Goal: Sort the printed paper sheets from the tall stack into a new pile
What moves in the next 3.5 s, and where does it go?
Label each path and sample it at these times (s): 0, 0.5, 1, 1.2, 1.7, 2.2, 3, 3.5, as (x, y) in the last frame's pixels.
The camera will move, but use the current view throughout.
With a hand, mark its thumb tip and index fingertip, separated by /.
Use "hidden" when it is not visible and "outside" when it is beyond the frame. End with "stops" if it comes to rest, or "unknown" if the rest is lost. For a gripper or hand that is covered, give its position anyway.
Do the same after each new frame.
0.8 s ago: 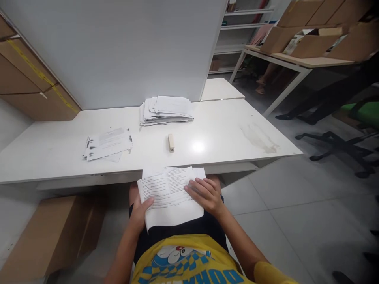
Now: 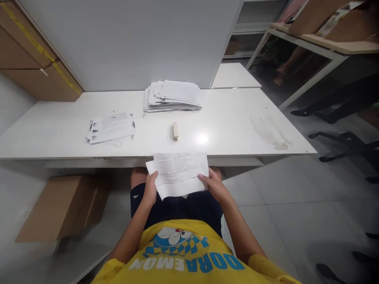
printed text sheets: (180, 174) (182, 172) (181, 169) (182, 162) (182, 153) (181, 152) (182, 149) (183, 141)
left hand: (160, 169)/(160, 166) (162, 165)/(165, 169) (159, 163)/(155, 173) (161, 159)/(159, 165) (160, 150)/(159, 140) (157, 148)/(160, 142) (174, 137)/(183, 127) (179, 124)/(182, 121)
right hand: (200, 173)/(196, 166) (201, 169)/(197, 161) (202, 164)/(197, 158) (201, 156)/(198, 155) (200, 149)/(197, 148) (200, 146)/(198, 146) (200, 147)/(198, 146) (200, 137)/(198, 138)

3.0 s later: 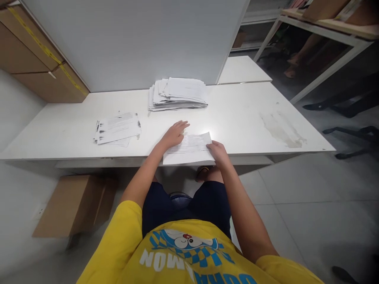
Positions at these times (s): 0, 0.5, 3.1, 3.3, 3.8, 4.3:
printed text sheets: (188, 149) (189, 141) (186, 91) stops
printed sheets with black edge smudges: (118, 128) (118, 128) (118, 128) (121, 129) (128, 132) (178, 152)
left hand: (180, 136)/(189, 126) (185, 122)/(187, 119) unknown
right hand: (207, 147)/(204, 145) (207, 136)/(205, 137) (132, 139)/(136, 132) unknown

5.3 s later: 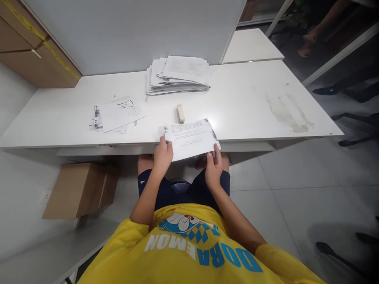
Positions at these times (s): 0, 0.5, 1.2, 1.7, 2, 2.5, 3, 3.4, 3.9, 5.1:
printed sheets with black edge smudges: (191, 139) (194, 132) (195, 125) (194, 125) (197, 125) (261, 7) (198, 63) (189, 70) (186, 69) (179, 70)
left hand: (169, 143)/(168, 136) (169, 129)/(167, 121) (192, 115)/(194, 106) (193, 117)/(194, 108) (181, 103)/(180, 95) (178, 110)/(180, 106) stops
right hand: (210, 153)/(214, 143) (213, 146)/(208, 139) (207, 143)/(206, 133) (207, 143)/(205, 132) (212, 142)/(210, 133) (209, 90)/(218, 67) (199, 79)/(205, 71) (199, 82)/(196, 80) (197, 80)/(208, 66) (193, 88)/(201, 76)

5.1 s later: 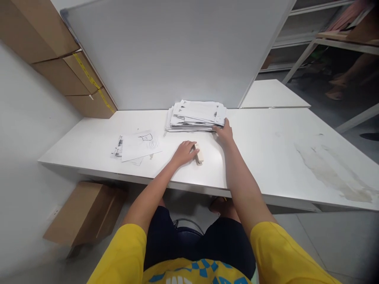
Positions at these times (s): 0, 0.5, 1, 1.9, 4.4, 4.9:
sheets with a black drawing on top: (140, 145) (140, 145) (140, 145) (155, 145) (241, 210) (230, 211)
right hand: (214, 127)/(222, 117) (214, 126)/(220, 116) (164, 144)/(161, 136) (144, 155)/(144, 144) (222, 222)/(214, 208) (201, 231)/(190, 213)

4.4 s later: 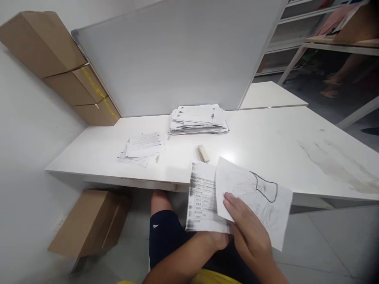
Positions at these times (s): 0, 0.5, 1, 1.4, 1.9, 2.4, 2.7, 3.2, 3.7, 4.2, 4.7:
sheets with a black drawing on top: (253, 200) (240, 202) (246, 196) (222, 193) (221, 178) (224, 165) (225, 165) (226, 165) (225, 166) (225, 160) (269, 123)
right hand: (234, 218)/(226, 202) (213, 228)/(203, 209) (238, 223)/(215, 205) (246, 210)/(254, 190) (243, 181)/(242, 173) (244, 166)/(241, 159) (244, 167)/(242, 161) (245, 168)/(243, 162) (244, 169)/(243, 162) (249, 163)/(246, 157) (291, 143)/(303, 134)

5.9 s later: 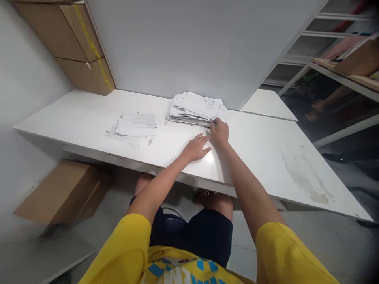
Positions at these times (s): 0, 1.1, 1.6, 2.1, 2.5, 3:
sheets with a black drawing on top: (201, 106) (184, 88) (134, 128) (137, 128) (138, 128) (140, 132)
left hand: (210, 148)/(210, 139) (210, 148)/(208, 145) (209, 148)/(209, 143) (167, 135)/(155, 124) (148, 141)/(151, 138) (152, 138)/(153, 137)
right hand: (212, 124)/(213, 117) (200, 99)/(196, 98) (141, 141)/(140, 136) unknown

